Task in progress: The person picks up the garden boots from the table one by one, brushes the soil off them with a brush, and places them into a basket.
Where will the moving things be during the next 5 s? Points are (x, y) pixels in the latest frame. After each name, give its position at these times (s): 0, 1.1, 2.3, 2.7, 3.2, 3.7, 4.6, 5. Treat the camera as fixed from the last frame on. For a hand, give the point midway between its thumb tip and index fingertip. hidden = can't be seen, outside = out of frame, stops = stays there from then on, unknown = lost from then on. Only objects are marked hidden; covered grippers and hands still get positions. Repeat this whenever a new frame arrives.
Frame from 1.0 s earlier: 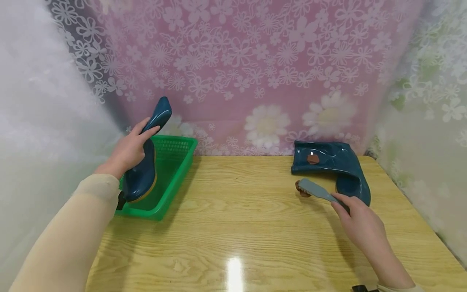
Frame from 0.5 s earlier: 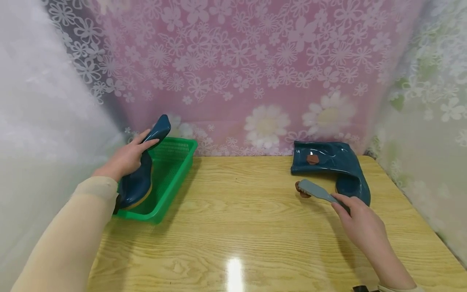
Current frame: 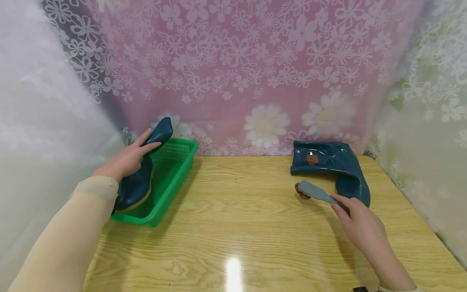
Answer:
dark blue rubber boot: (140, 170) (137, 162) (137, 165) (153, 164) (160, 170) stops
gray-blue brush: (323, 195) (320, 195) (320, 195) (326, 194) (332, 195) (341, 193) (364, 182) (368, 182)
green plastic basket: (152, 181) (152, 181) (152, 181) (139, 181) stops
left hand: (156, 151) (146, 153) (168, 149) (198, 156) (226, 160) (246, 152) (275, 158) (291, 161)
right hand: (335, 201) (334, 201) (333, 200) (339, 199) (345, 199) (356, 198) (379, 191) (383, 190)

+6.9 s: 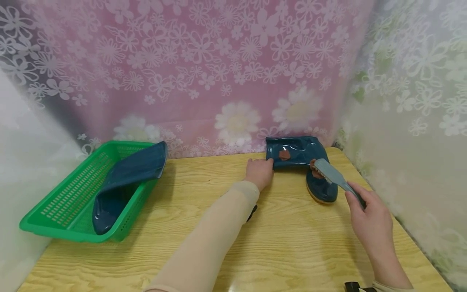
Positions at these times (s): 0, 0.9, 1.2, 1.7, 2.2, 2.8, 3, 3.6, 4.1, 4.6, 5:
dark blue rubber boot: (309, 153) (304, 152) (299, 153) (288, 159) (275, 170) (251, 181) (249, 182) stops
gray-blue brush: (338, 178) (338, 179) (338, 178) (338, 176) (336, 177) (331, 178) (329, 178) (325, 179) stops
brown lump of soil: (285, 154) (278, 151) (271, 152) (253, 158) (238, 168) (214, 181) (212, 183) (214, 188) stops
left hand: (277, 167) (275, 158) (268, 158) (252, 162) (236, 171) (210, 186) (207, 191) (209, 203) (202, 178) (205, 169) (206, 175)
right hand: (352, 187) (352, 187) (352, 186) (351, 185) (350, 186) (343, 185) (341, 186) stops

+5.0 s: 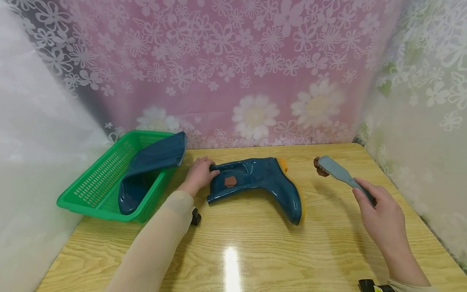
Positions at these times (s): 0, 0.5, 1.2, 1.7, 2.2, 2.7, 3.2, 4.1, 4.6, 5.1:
dark blue rubber boot: (263, 176) (264, 175) (267, 173) (267, 174) (271, 171) (284, 172) (272, 171) (261, 173) (264, 172) (265, 173)
gray-blue brush: (345, 176) (343, 177) (342, 177) (340, 177) (341, 177) (342, 165) (317, 147) (262, 156) (265, 160) (263, 160)
brown lump of soil: (231, 181) (230, 178) (234, 176) (234, 178) (236, 171) (261, 167) (251, 164) (238, 165) (243, 166) (242, 166)
left hand: (223, 167) (224, 161) (229, 153) (224, 160) (227, 147) (253, 143) (242, 138) (228, 135) (236, 140) (236, 140)
right hand: (358, 183) (356, 184) (356, 185) (353, 185) (355, 185) (358, 174) (331, 154) (276, 159) (279, 162) (278, 163)

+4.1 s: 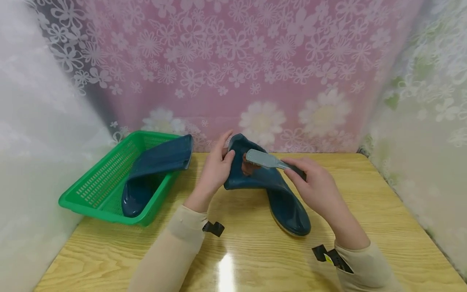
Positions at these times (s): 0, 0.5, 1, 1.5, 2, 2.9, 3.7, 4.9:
gray-blue brush: (274, 162) (277, 166) (275, 166) (275, 166) (270, 168) (297, 153) (280, 168) (279, 170)
left hand: (239, 140) (247, 145) stops
right hand: (288, 165) (290, 169) (289, 169) (289, 169) (284, 172) (308, 159) (294, 171) (295, 173)

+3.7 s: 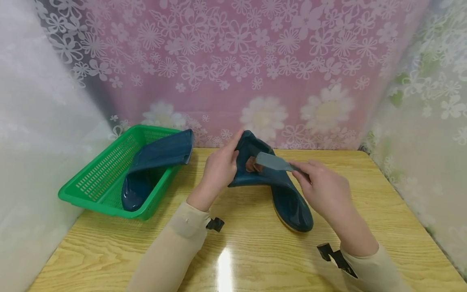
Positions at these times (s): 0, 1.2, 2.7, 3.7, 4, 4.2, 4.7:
gray-blue brush: (282, 165) (281, 166) (277, 168) (274, 166) (285, 162) (291, 158) (282, 165)

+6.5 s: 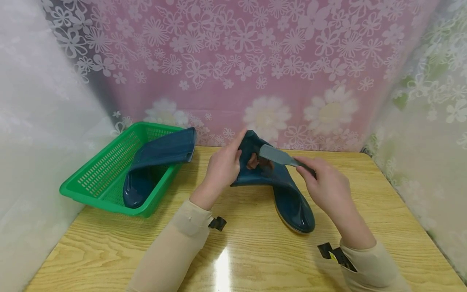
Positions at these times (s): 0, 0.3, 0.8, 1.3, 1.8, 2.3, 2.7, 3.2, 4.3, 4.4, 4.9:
gray-blue brush: (285, 159) (279, 166) (280, 162) (281, 165) (276, 162) (284, 165) (278, 162) (292, 163) (323, 170) (327, 173) (343, 187)
brown lump of soil: (253, 161) (253, 162) (252, 164) (252, 162) (253, 165) (253, 162) (254, 166) (268, 162) (299, 172) (304, 175) (317, 189)
right hand: (298, 164) (293, 169) (296, 166) (295, 168) (291, 166) (298, 168) (292, 167) (303, 168) (335, 174) (340, 178) (356, 191)

